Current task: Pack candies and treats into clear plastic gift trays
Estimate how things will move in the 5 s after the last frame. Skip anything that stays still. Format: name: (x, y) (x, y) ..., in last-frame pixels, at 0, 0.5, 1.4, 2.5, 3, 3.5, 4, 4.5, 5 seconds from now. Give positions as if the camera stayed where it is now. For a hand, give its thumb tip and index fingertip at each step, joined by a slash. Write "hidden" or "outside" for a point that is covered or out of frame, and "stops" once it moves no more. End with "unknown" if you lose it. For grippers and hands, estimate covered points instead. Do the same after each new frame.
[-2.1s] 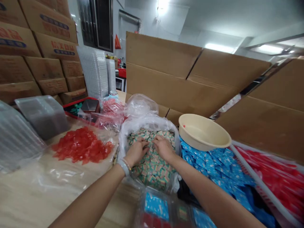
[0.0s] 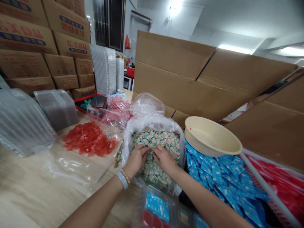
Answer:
left hand: (147, 152)/(153, 149) (146, 154)/(151, 146) (145, 153)/(147, 146) (151, 152)/(157, 149) (154, 150)/(160, 151) unknown
right hand: (155, 154)/(150, 151) (153, 155)/(148, 148) (158, 151)/(151, 146) (159, 153)/(153, 147) (161, 153)/(156, 148) (160, 154)/(155, 151) (160, 151)/(154, 149) (157, 150)/(152, 148) (159, 154)/(154, 151)

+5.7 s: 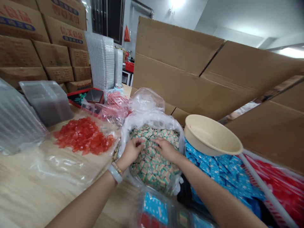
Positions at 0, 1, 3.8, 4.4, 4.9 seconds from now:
left hand: (143, 145)/(146, 142) (153, 149)/(157, 150) unknown

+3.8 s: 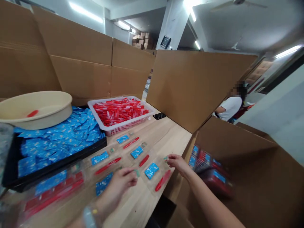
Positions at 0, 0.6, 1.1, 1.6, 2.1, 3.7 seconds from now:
small green and tan sachet: (166, 158) (158, 162) (160, 164) hidden hidden hidden
small green and tan sachet: (137, 172) (157, 175) (156, 175) (157, 174) (135, 164) hidden
left hand: (137, 171)/(136, 171) (159, 173)/(158, 174) (158, 173)/(158, 173) (160, 172)/(158, 174) (134, 164)/(134, 161) outside
right hand: (166, 159)/(167, 159) (161, 160)/(159, 161) (163, 160)/(161, 162) (162, 162)/(160, 163) (138, 161)/(137, 162) outside

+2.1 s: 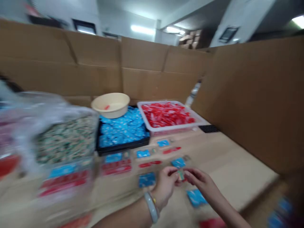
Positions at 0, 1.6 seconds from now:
left hand: (182, 174)/(180, 171) (43, 143)/(52, 138)
right hand: (185, 173)/(182, 173) (44, 143)/(46, 142)

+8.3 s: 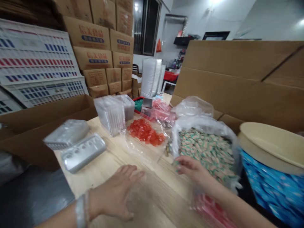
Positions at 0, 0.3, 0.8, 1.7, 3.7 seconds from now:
small green and tan sachet: (176, 165) (173, 192) hidden hidden hidden
empty clear plastic tray: (144, 199) (160, 214) (159, 212) (161, 209) hidden
left hand: (127, 221)/(143, 173) outside/(159, 186) outside/(161, 191) outside/(162, 191) (182, 118)/(176, 112)
right hand: (179, 168)/(177, 165) (173, 194)/(170, 193) (167, 194)/(162, 197) (170, 202)/(165, 203) (252, 175)/(250, 181)

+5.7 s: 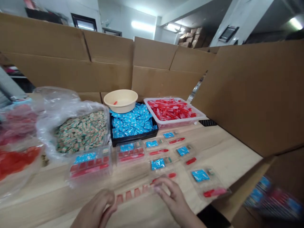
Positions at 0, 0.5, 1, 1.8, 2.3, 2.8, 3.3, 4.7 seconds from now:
clear strip of red candies: (133, 193) (163, 172) (161, 184) (91, 164) (91, 164) (92, 164) (91, 163) hidden
clear gift tray with blue packet and red knife: (162, 170) (163, 169) (161, 178) (89, 160) (87, 160) (87, 160) (87, 159) (17, 190)
left hand: (125, 197)/(126, 198) (150, 167)/(151, 168) (145, 183)/(143, 168) (71, 161)/(72, 156) (70, 163)/(71, 159) (68, 164)/(69, 158) (71, 162)/(73, 160) unknown
right hand: (158, 185)/(156, 186) (174, 159)/(171, 159) (173, 170)/(173, 165) unknown

